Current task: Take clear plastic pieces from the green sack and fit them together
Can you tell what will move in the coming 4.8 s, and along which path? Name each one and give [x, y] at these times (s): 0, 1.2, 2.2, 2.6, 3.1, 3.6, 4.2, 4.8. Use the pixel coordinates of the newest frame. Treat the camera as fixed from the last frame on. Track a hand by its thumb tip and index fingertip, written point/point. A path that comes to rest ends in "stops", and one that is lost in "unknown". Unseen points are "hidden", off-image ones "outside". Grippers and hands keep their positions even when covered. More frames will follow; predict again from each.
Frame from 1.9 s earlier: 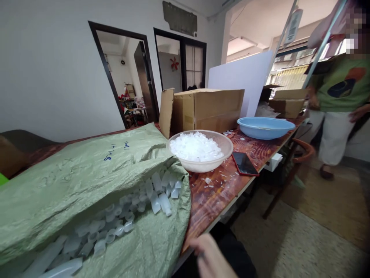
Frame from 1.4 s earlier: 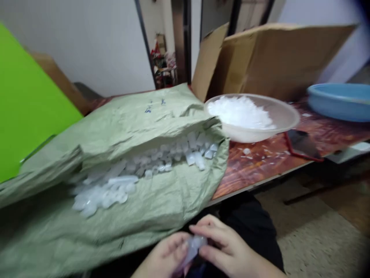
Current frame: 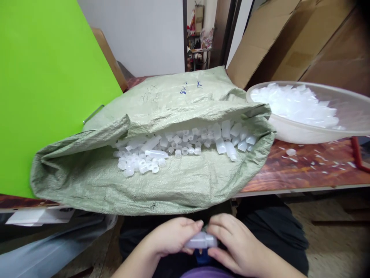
small translucent plastic bottle: [150, 144] [150, 144] [163, 138] [199, 231] [206, 245] [205, 236] [203, 235] [205, 227]
small clear plastic cap: hidden hidden [212, 166] [210, 234] [218, 247] [216, 238] [213, 237] [213, 226]
left hand: [206, 222]/[201, 245] [200, 247]/[204, 221] [161, 144]/[163, 138] [218, 250]/[207, 240] outside/[208, 264] [217, 264]/[207, 245] [207, 258]/[201, 248] [209, 230]/[208, 232]
right hand: [212, 253]/[207, 230] [203, 165]/[201, 165] [212, 173]/[210, 159] [226, 246]/[208, 245] [220, 262]/[214, 254] [216, 247]/[210, 232] [206, 240]/[208, 234] [207, 224]/[213, 233]

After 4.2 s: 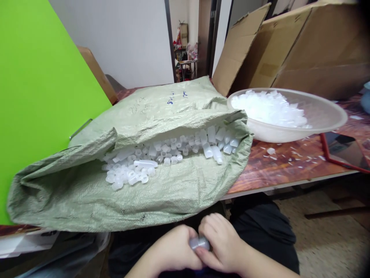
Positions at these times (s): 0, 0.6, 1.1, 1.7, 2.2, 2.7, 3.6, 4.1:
small translucent plastic bottle: [195, 243] [197, 235] hidden hidden hidden hidden hidden hidden
small clear plastic cap: [204, 243] [205, 232] hidden hidden hidden hidden hidden hidden
small translucent plastic bottle: [146, 164] [146, 164] [146, 164] [149, 161] [151, 158] [175, 218] [193, 243] [190, 251]
small clear plastic cap: hidden hidden hidden [181, 164] [194, 182] [199, 219] [208, 241] [205, 249]
left hand: [199, 267]/[193, 257] [201, 237]/[200, 239] [189, 249]/[188, 213] [142, 165]/[148, 165] [139, 162]/[145, 159] [175, 218]/[168, 215] [193, 227]/[189, 253] [191, 232]/[188, 255]
right hand: [197, 248]/[200, 241] [198, 231]/[206, 239] [203, 243]/[204, 238] [184, 165]/[184, 162] [195, 189]/[190, 181] [202, 229]/[196, 213] [205, 231]/[207, 252] [204, 244]/[203, 252]

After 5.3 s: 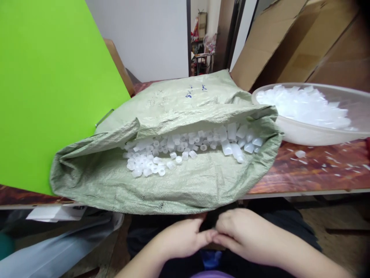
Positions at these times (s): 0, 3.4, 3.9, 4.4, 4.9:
handful of translucent plastic bottles: hidden hidden hidden [129, 138] [162, 145]
right hand: [217, 229]/[221, 236] [201, 169]/[197, 167] [200, 169]/[197, 167] [203, 165]/[198, 161] [195, 171]/[191, 165]

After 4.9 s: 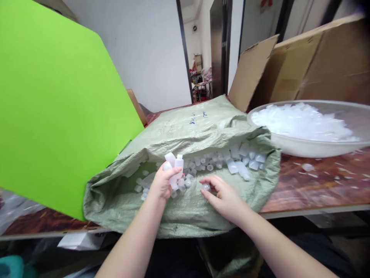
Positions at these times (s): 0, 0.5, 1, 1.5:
handful of translucent plastic bottles: [174, 168] [195, 178] outside outside
small clear plastic cap: [206, 187] [223, 178] outside outside
left hand: [183, 169]/[177, 164] [206, 185]/[195, 173] outside outside/[233, 271]
right hand: [204, 190]/[200, 185] [219, 183]/[216, 172] outside outside

